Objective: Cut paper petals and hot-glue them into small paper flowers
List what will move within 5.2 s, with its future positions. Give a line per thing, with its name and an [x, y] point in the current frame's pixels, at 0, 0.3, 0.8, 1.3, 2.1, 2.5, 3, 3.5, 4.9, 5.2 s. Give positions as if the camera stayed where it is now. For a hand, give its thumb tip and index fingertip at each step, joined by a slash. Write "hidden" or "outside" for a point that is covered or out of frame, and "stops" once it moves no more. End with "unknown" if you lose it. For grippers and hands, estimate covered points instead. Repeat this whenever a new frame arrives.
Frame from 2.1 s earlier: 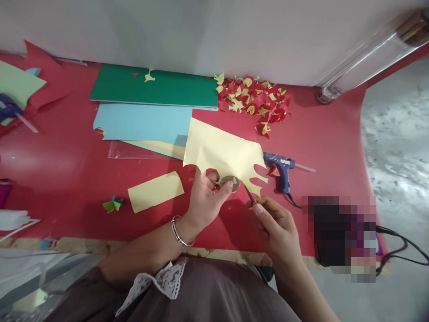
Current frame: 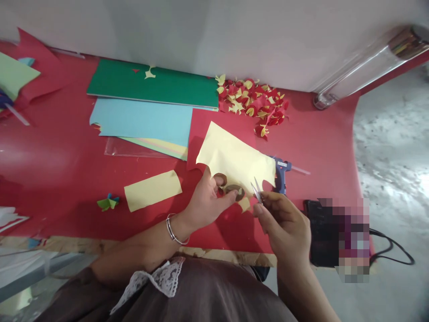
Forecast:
large yellow paper sheet with scalloped edge: [236, 159] [234, 154] [235, 147] [235, 158] [242, 162] [245, 163] [255, 166] [250, 165] [254, 165] [254, 163]
small thread snips: [259, 194] [254, 191] [250, 188] [243, 194] [246, 193] [247, 194] [250, 194] stops
round cardboard disc: [234, 191] [234, 191] [232, 184] [226, 180] [228, 182] [230, 183] [234, 185] stops
left hand: [244, 193]/[223, 184] [245, 194]/[221, 184] [240, 186]/[229, 184] [233, 179]/[229, 181] [236, 182]/[231, 181] [238, 184]/[233, 181] [241, 187]/[231, 178] [242, 187]/[232, 177] [241, 187]/[228, 172] [240, 186]/[228, 170]
right hand: [253, 203]/[257, 200] [243, 196]/[251, 192] [241, 193]/[247, 188] [240, 200]/[239, 199] [249, 198]/[242, 201] [250, 199]/[243, 203] [251, 197]/[245, 204] [250, 196]/[248, 207] [251, 195]/[249, 206] [251, 193]/[247, 203]

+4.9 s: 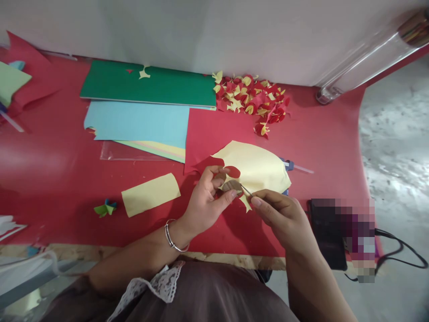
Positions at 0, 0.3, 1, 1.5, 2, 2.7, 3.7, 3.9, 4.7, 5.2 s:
large yellow paper sheet with scalloped edge: [253, 167] [254, 165] [257, 161] [254, 167] [257, 166] [258, 169] [260, 175] [260, 175] [256, 174] [256, 174]
small thread snips: [249, 193] [250, 193] [251, 193] [251, 191] [251, 191] [251, 195] [246, 201] [246, 203] [252, 191] [252, 193]
round cardboard disc: [232, 187] [233, 187] [234, 187] [234, 188] [234, 190] [235, 195] [232, 205] [231, 206] [235, 196] [230, 187]
left hand: [240, 190]/[227, 175] [239, 189]/[227, 172] [241, 191]/[228, 171] [242, 191]/[227, 176] [242, 193]/[229, 178] [241, 201]/[235, 175] [237, 211]/[241, 183] [237, 212]/[240, 183] [243, 201]/[233, 177] [236, 183]/[229, 187]
right hand: [251, 198]/[250, 209] [251, 196]/[248, 206] [251, 195]/[248, 204] [251, 195]/[255, 208] [252, 196]/[254, 208] [252, 198]/[254, 214] [247, 205]/[248, 217] [248, 206]/[248, 218] [240, 198]/[246, 193] [244, 198]/[246, 195]

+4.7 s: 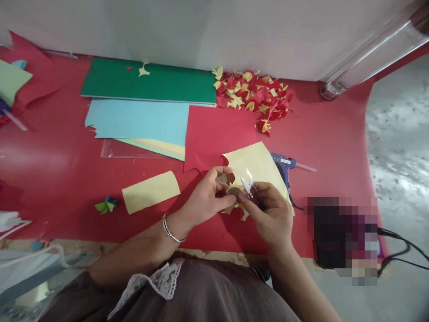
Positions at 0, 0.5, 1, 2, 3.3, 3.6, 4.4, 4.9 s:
small thread snips: [252, 189] [252, 191] [247, 193] [246, 196] [251, 188] [249, 191] [250, 195] [250, 197]
round cardboard disc: [235, 194] [228, 184] [232, 187] [230, 190] [230, 184] [231, 185] [232, 190] [230, 191]
left hand: [242, 199]/[233, 175] [235, 181]/[228, 185] [239, 187]/[233, 190] [238, 197]/[236, 197] [239, 185]/[236, 188] [241, 187]/[241, 190] [241, 194]/[242, 196] [241, 197]/[238, 200]
right hand: [240, 196]/[246, 191] [243, 196]/[246, 193] [247, 197]/[241, 201] [247, 200]/[244, 209] [242, 194]/[244, 188] [244, 198]/[242, 193] [248, 201]/[244, 201] [249, 204]/[247, 206]

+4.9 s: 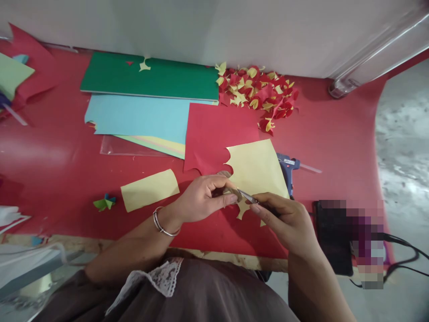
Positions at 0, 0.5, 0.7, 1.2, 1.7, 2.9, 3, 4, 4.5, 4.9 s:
large yellow paper sheet with scalloped edge: [257, 173] [257, 173] [257, 173] [257, 173] [257, 173] [257, 173] [257, 173] [250, 167] [236, 112] [192, 80]
small thread snips: [251, 199] [262, 201] [261, 207] [258, 210] [267, 215] [268, 211] stops
round cardboard disc: [230, 192] [227, 187] [226, 191] [202, 205] [200, 211] stops
red paper sheet with scalloped edge: [220, 137] [220, 137] [220, 137] [220, 137] [214, 128] [212, 153] [212, 153] [179, 132] stops
left hand: [241, 198]/[238, 202] [235, 189]/[227, 196] [223, 196]/[203, 212] [203, 199]/[182, 211] [235, 154]/[235, 148] [229, 147]/[225, 114] [229, 147]/[225, 117] [236, 143]/[233, 133] [213, 89]/[201, 88] [171, 79]/[156, 94]
right hand: [250, 205]/[247, 207] [257, 208]/[257, 203] [256, 212]/[257, 208] [251, 216]/[256, 208] [259, 218]/[264, 210] [260, 214]/[265, 208] stops

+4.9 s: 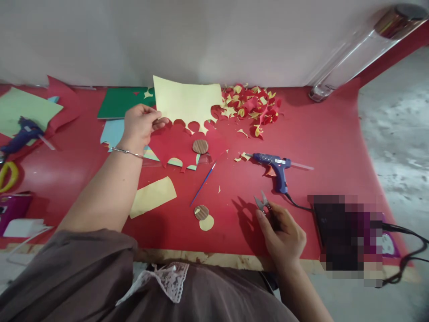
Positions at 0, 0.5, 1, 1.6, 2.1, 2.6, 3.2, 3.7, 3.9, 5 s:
large yellow paper sheet with scalloped edge: [188, 101] [177, 112] stops
small thread snips: [265, 209] [263, 208] [261, 205] [260, 203] [259, 205] [258, 206] [249, 208] [253, 199] [254, 199] hidden
round cardboard disc: [200, 147] [200, 147] [203, 148] [217, 165] stops
small red paper circle: hidden hidden hidden hidden [233, 216] [244, 203] [235, 192] [235, 191] [236, 191] [240, 191]
left hand: [169, 103]/[159, 115] [194, 140]/[191, 131] [205, 157]/[205, 144] [225, 209]/[223, 210] [226, 210]/[230, 213] [233, 205]/[242, 199] [240, 197]/[232, 191] [230, 195]/[232, 193] [237, 199]/[236, 194] [237, 196]/[238, 189]
right hand: [258, 211]/[264, 207] [255, 209]/[260, 205] [255, 206]/[262, 202] [257, 209]/[263, 200] [256, 210]/[256, 206] [255, 215]/[254, 208] [240, 201]/[234, 198] [240, 193]/[240, 195] [242, 194]/[243, 195] [240, 195]/[244, 200]

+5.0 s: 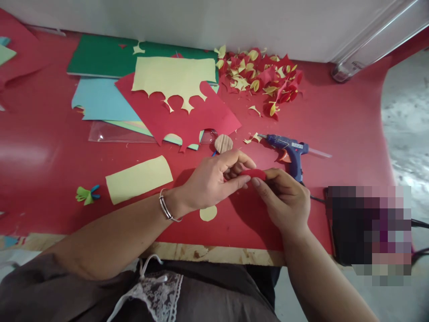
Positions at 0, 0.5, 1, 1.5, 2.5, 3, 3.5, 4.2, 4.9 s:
small red paper circle: [253, 175] [247, 172] [254, 170] [241, 176] [252, 175] [250, 176] [250, 178] [245, 185] [246, 181]
left hand: [250, 181]/[251, 172] [249, 179]/[252, 157] [236, 171]/[237, 162] [246, 177]/[240, 173] [259, 185]/[253, 182] [252, 183]/[250, 183] [249, 183]/[247, 187] [247, 193]/[239, 194] [248, 188]/[245, 192]
right hand: [252, 180]/[255, 186] [257, 176]/[257, 183] [263, 175]/[263, 181] [255, 182]/[256, 181] [256, 180]/[256, 182] [253, 180]/[255, 182] [253, 182]/[254, 181] [252, 182]/[254, 188] [254, 180]/[254, 183]

